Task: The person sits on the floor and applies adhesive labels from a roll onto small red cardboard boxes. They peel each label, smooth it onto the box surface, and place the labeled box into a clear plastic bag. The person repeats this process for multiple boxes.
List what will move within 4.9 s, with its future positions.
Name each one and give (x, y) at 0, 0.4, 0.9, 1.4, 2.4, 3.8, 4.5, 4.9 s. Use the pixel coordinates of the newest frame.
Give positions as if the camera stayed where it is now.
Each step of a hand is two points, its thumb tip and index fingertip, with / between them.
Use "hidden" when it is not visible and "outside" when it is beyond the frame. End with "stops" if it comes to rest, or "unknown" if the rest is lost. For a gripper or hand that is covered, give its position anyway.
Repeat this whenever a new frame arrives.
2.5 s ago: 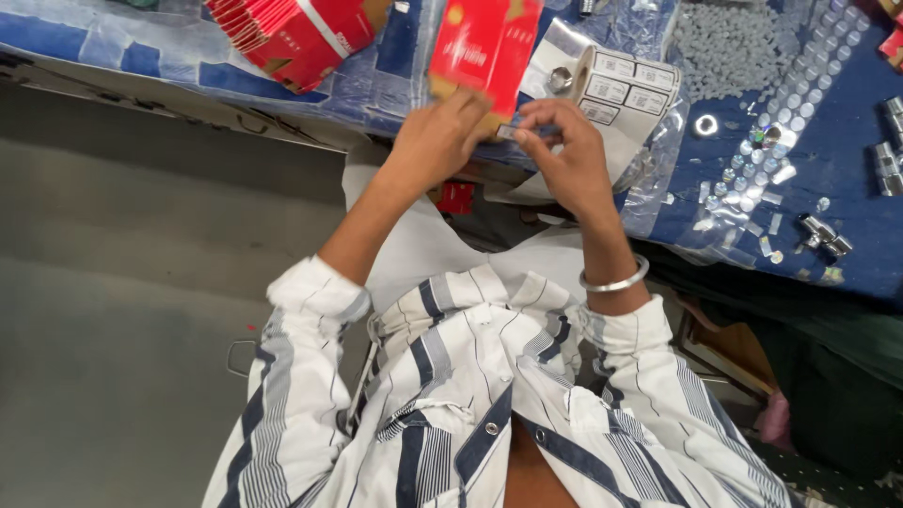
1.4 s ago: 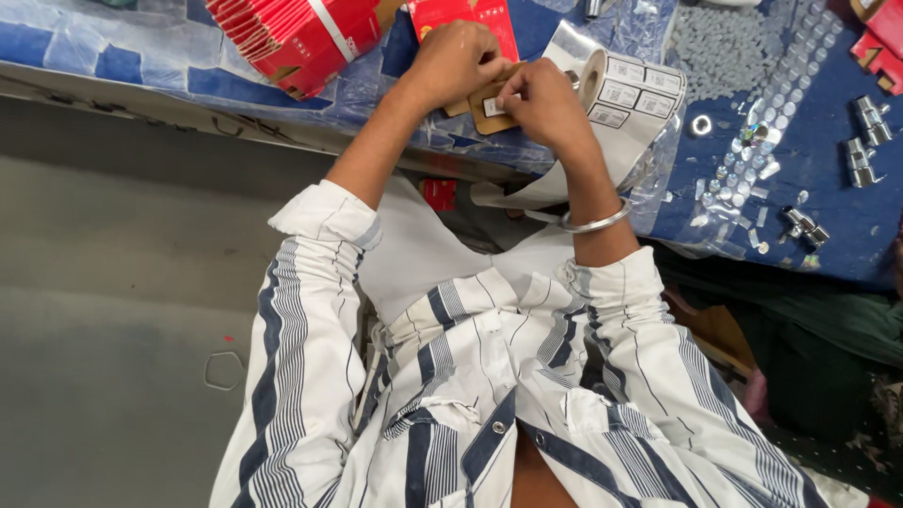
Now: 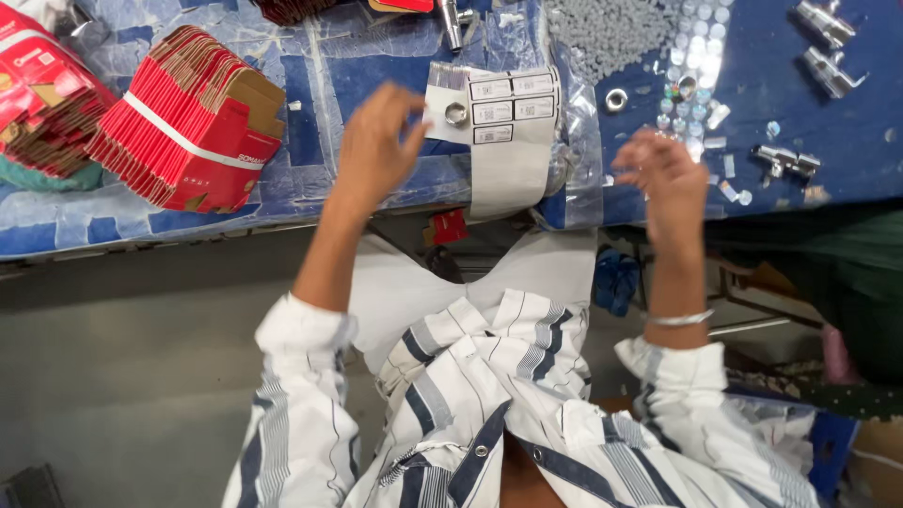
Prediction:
flat red cardboard box: (401, 4) outside outside (368, 92) (382, 85) (415, 91) (401, 87) (394, 83)
roll of white labels: (511, 103) (511, 103) (511, 103) (511, 103) (534, 85) (552, 62) stops
small white label: (492, 134) (492, 134) (492, 134) (492, 134) (492, 134) (541, 158) (426, 122) (424, 124)
left hand: (429, 126)/(420, 104) (401, 11)/(396, 10) outside (345, 147)/(297, 113) (498, 136)/(504, 78) (409, 117)/(395, 84) (397, 107)/(391, 105) (409, 124)/(390, 113)
right hand: (644, 146)/(643, 134) (584, 210)/(584, 197) (572, 227)/(572, 214) (555, 228)/(554, 216) (540, 140)/(547, 121) (548, 163)/(554, 153) (430, 120)/(442, 111) (431, 110)/(433, 57)

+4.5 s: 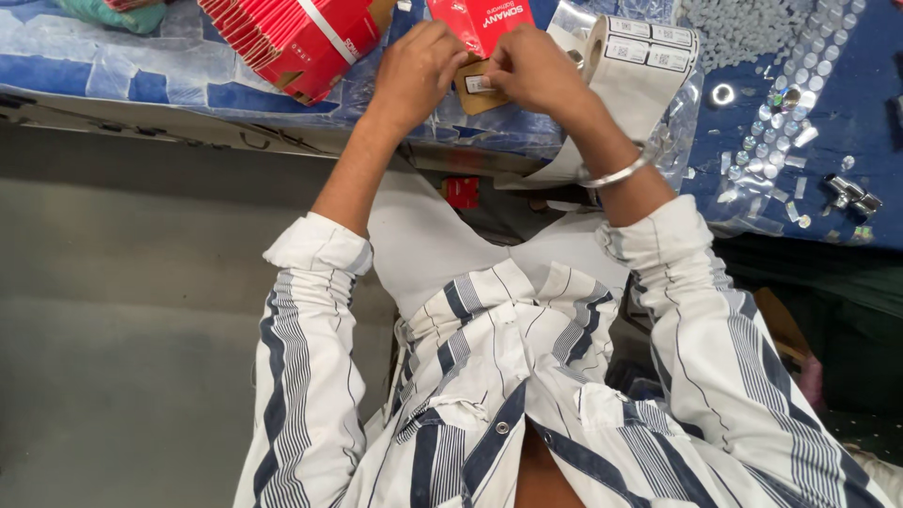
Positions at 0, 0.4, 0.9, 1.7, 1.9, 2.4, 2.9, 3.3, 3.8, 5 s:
flat red cardboard box: (480, 35) (477, 28) (533, 103) hidden hidden hidden hidden hidden hidden hidden
roll of white labels: (641, 54) (641, 54) (641, 54) (656, 51) (652, 52) (659, 52) (660, 45) (662, 45) (664, 39) (633, 63)
small white label: (480, 83) (481, 84) (528, 180) hidden hidden hidden hidden hidden hidden hidden
left hand: (462, 57)/(457, 53) (469, 79)/(455, 61) (511, 168)/(502, 160) (610, 78)/(618, 38) (614, 74)/(615, 47) (632, 85)/(643, 29) (649, 64)/(654, 44) (652, 69)/(655, 36) (657, 40)/(652, 30) unknown
right hand: (487, 82)/(502, 76) (492, 72)/(513, 15) (544, 157)/(540, 142) (661, 88)/(675, 70) (650, 73)/(668, 46) (665, 75)/(686, 45) (669, 58)/(684, 35) (667, 61)/(688, 31) (673, 43)/(690, 21) (599, 173)/(608, 166)

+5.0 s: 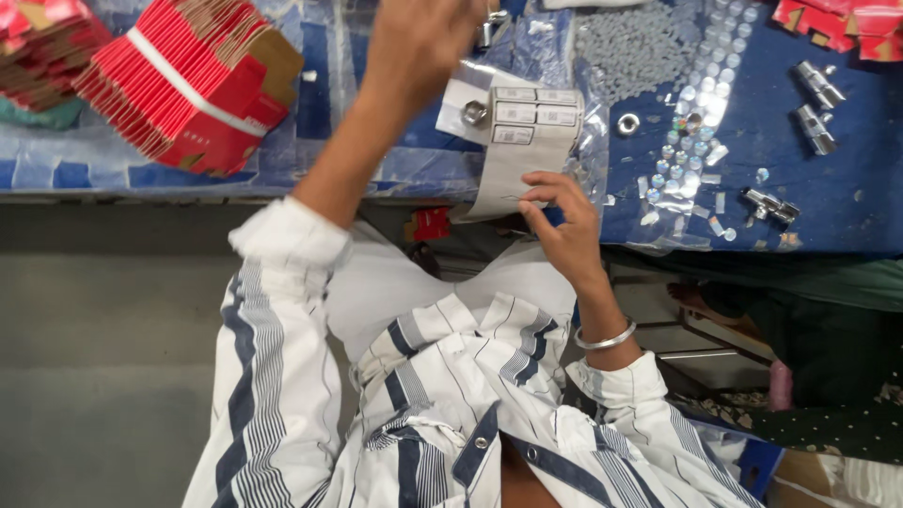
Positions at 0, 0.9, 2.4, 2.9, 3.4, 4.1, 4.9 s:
bundle of flat red boxes: (190, 85) (190, 85) (190, 85) (234, 74) (274, 64) (275, 54) (298, 61)
white binding strap: (190, 92) (190, 92) (190, 92) (222, 89) (250, 87) (257, 64) (278, 58)
right hand: (522, 206)/(528, 199) (432, 137)/(441, 129) (631, 166)/(623, 159) (449, 250)/(446, 240) (251, 141)/(186, 80) (250, 87)/(204, 37) (279, 83)/(248, 42)

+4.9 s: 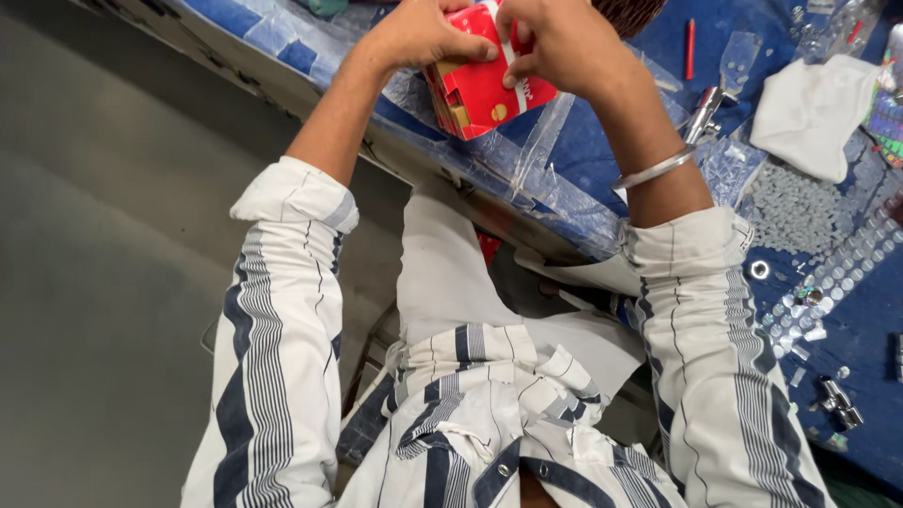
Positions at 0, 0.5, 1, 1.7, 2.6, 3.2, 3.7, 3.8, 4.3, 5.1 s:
bundle of flat red boxes: (494, 65) (495, 48) (508, 57) (510, 63) (513, 69) (510, 55) (496, 64) stops
white binding strap: (509, 59) (504, 42) (503, 44) (503, 49) (501, 47) (495, 37) stops
left hand: (486, 55)/(480, 31) (484, 44)/(477, 20) (495, 73)/(458, 2) (504, 87)/(460, 2) (508, 72)/(477, 11) (508, 74)/(471, 5) stops
right hand: (507, 81)/(512, 37) (501, 59)/(516, 30) (505, 76)/(520, 73) (513, 94)/(520, 88) (515, 97)/(519, 91) (509, 101)/(508, 82) (499, 94)/(501, 88) (498, 92)/(502, 85) (500, 93)/(509, 90) (504, 96)/(499, 86)

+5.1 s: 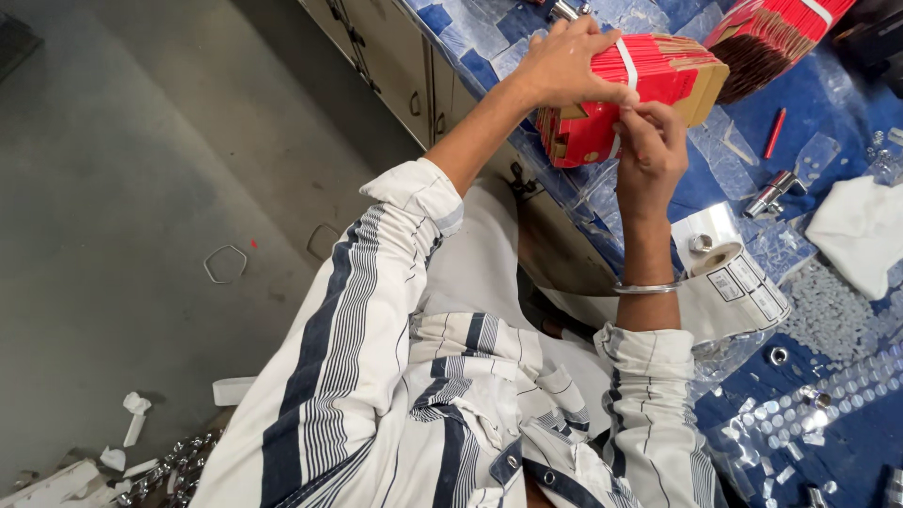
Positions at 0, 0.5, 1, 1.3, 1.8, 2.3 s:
bundle of flat red boxes: (628, 92) (618, 71) (610, 85) (601, 80) (596, 111) (551, 220)
white binding strap: (629, 71) (620, 90) (616, 99) (583, 136) (559, 110) (583, 186)
left hand: (628, 105)/(613, 28) (613, 55)/(601, 40) (610, 56)/(593, 49) (603, 44)/(586, 43) (545, 140)/(583, 32) (509, 220)/(546, 191)
right hand: (622, 122)/(624, 111) (623, 150)/(623, 152) (625, 152)/(631, 151) (583, 185)/(584, 187) (628, 171)/(624, 174) (731, 121)/(728, 130)

